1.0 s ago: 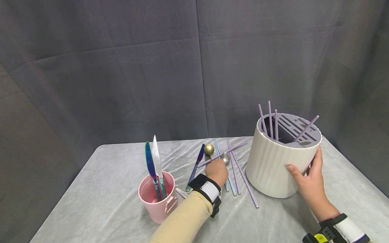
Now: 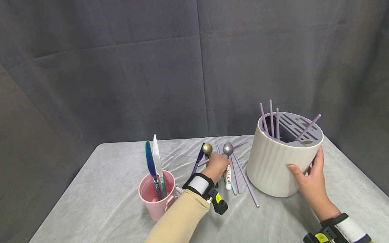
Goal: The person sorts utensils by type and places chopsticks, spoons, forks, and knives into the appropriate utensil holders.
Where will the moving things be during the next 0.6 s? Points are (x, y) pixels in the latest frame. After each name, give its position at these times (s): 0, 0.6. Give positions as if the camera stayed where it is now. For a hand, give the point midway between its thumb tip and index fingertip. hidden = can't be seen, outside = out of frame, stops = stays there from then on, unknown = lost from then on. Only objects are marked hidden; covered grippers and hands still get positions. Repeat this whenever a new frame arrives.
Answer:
spoon with white patterned handle: (229, 165) (235, 128)
left hand: (229, 158) (232, 123)

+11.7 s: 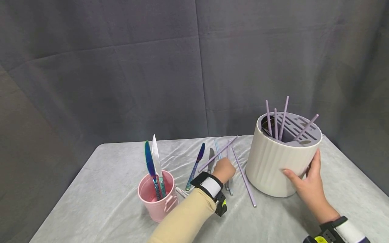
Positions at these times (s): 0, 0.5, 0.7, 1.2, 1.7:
purple chopstick: (230, 161) (228, 156) (227, 154) (227, 138) (237, 100)

